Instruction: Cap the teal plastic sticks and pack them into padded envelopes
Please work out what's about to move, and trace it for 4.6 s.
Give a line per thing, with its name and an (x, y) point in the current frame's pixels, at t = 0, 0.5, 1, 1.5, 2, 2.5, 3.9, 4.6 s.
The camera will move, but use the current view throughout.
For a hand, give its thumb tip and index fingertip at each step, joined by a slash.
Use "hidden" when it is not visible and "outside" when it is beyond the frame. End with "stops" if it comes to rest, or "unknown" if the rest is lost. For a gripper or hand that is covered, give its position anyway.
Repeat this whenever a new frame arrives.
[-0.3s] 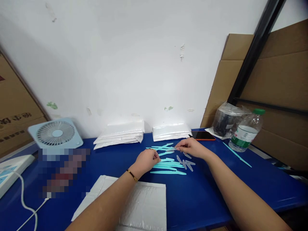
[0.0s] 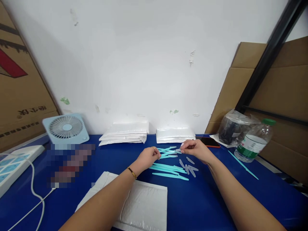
left hand: (161, 155)/(159, 158) (163, 154)/(161, 157) (165, 162)/(163, 158) (162, 154)/(160, 159) (160, 148)/(157, 155) (165, 164)/(163, 161) (163, 158)/(162, 155) (162, 160)/(159, 160)
right hand: (182, 151)/(181, 149) (177, 155)/(179, 152) (180, 163)/(183, 161) (186, 153)/(184, 152) (183, 149)/(180, 149) (183, 152)/(184, 152) (182, 155)/(183, 154) (186, 161)/(186, 161)

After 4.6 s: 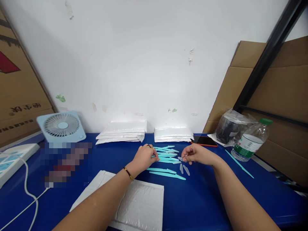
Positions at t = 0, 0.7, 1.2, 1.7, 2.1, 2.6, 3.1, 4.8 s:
teal plastic stick: (167, 175) (167, 175) (167, 175) (167, 175) (169, 175) (166, 149) (166, 150) hidden
teal plastic stick: (163, 170) (163, 170) (164, 161) (165, 161) hidden hidden hidden hidden
clear plastic cap: hidden hidden (193, 171) (193, 171) (193, 171) (185, 145) (179, 148) hidden
clear plastic cap: (181, 169) (181, 169) (177, 161) (173, 160) hidden hidden hidden hidden
left hand: (159, 159)/(157, 159) (162, 163)/(159, 159) (160, 162)/(158, 162) (162, 160)/(160, 161) (167, 178)/(164, 171) (159, 151)/(159, 152) (158, 151)/(157, 152) (175, 153)/(172, 148)
right hand: (183, 161)/(183, 160) (182, 165)/(179, 162) (180, 162)/(180, 162) (173, 161)/(173, 163) (196, 175)/(191, 169) (186, 146)/(185, 143) (183, 153)/(182, 152) (156, 141)/(163, 145)

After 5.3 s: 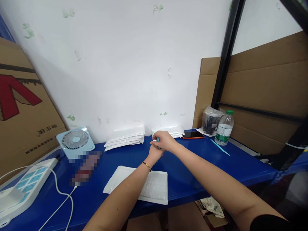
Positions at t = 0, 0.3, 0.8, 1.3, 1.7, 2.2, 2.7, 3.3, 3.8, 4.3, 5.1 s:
white padded envelope: (143, 186) (143, 186) (143, 186) (143, 186) (150, 171) (142, 163) (139, 162) (130, 156) (135, 159) (144, 161) (152, 152)
bunch of teal plastic sticks: (158, 144) (164, 147) (171, 154) (180, 165) (194, 163) (199, 166) (180, 170) (176, 174) (174, 166) (169, 153) hidden
left hand: (165, 149)/(165, 149) (164, 152)/(162, 150) (166, 158)/(162, 155) (167, 201)/(165, 158) (156, 183)/(155, 170) (133, 155)/(136, 146) (131, 159)/(134, 148) (137, 163)/(144, 142) (140, 157)/(141, 148) (146, 155)/(148, 151) (148, 147)/(156, 140)
right hand: (151, 144)/(153, 142) (161, 150)/(163, 144) (174, 158)/(174, 153) (182, 180)/(190, 179) (192, 176)/(201, 177) (195, 179)/(203, 180) (191, 174)/(192, 175) (184, 190)/(189, 185) (184, 179)/(185, 172) (183, 160)/(179, 156) (174, 150)/(169, 148)

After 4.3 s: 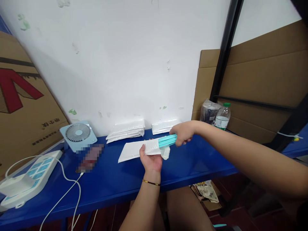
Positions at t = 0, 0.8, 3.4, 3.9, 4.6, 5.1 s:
white padded envelope: (143, 149) (151, 140) (129, 121) stops
white padded envelope: (166, 124) (166, 124) (153, 132) (153, 129) (127, 135) (137, 142)
left hand: (146, 144)/(148, 140) (147, 137)/(155, 130) (145, 123)/(141, 117) (150, 119)/(143, 112) (115, 130)/(116, 123) (116, 136)/(122, 131)
right hand: (180, 147)/(177, 144) (172, 137)/(167, 136) (174, 134)/(167, 136) (168, 134)/(167, 138) (175, 133)/(176, 138) (168, 133)/(167, 133)

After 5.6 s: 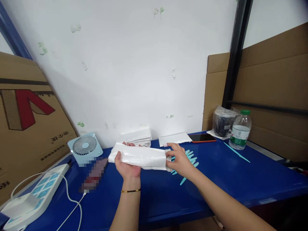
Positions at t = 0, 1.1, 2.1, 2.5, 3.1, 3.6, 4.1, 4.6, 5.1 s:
white padded envelope: (141, 157) (123, 166) stops
teal plastic stick: hidden (174, 145) (165, 154) (166, 160) (169, 161) hidden hidden hidden hidden
teal plastic stick: hidden hidden (174, 153) (172, 152) (171, 154) (167, 156) hidden hidden hidden
left hand: (120, 152)/(124, 144) (118, 168)/(103, 164) (161, 153)/(161, 158) (165, 159)/(166, 160) (165, 154)/(166, 157) (165, 159)/(165, 157) (168, 159)/(167, 161) (169, 162)/(167, 161) (163, 159)/(161, 158)
right hand: (165, 162)/(164, 160) (187, 145)/(187, 146) (181, 147)/(181, 148) (182, 156)/(184, 156) (177, 153)/(180, 153) (183, 158)/(184, 157) (177, 155)/(179, 155) (183, 158)/(184, 157) (186, 156)/(186, 154)

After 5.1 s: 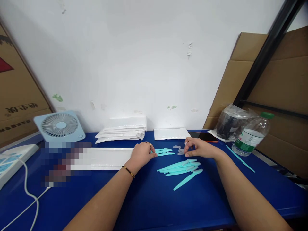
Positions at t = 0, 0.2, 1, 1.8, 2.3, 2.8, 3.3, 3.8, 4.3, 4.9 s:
left hand: (157, 155)/(154, 154) (166, 161)/(162, 161) (157, 154)/(154, 152) (157, 154)/(156, 154) (165, 162)/(162, 165) (164, 158)/(161, 159) (162, 157)/(159, 158) (166, 166)/(162, 167) (171, 172)/(168, 171) (168, 173)/(163, 169)
right hand: (185, 156)/(185, 154) (185, 164)/(184, 160) (191, 161)/(192, 158) (189, 159)/(190, 157) (184, 160)/(183, 160) (197, 167)/(196, 165) (185, 157)/(185, 156) (188, 166)/(188, 164) (196, 173)/(194, 169) (189, 163)/(190, 160)

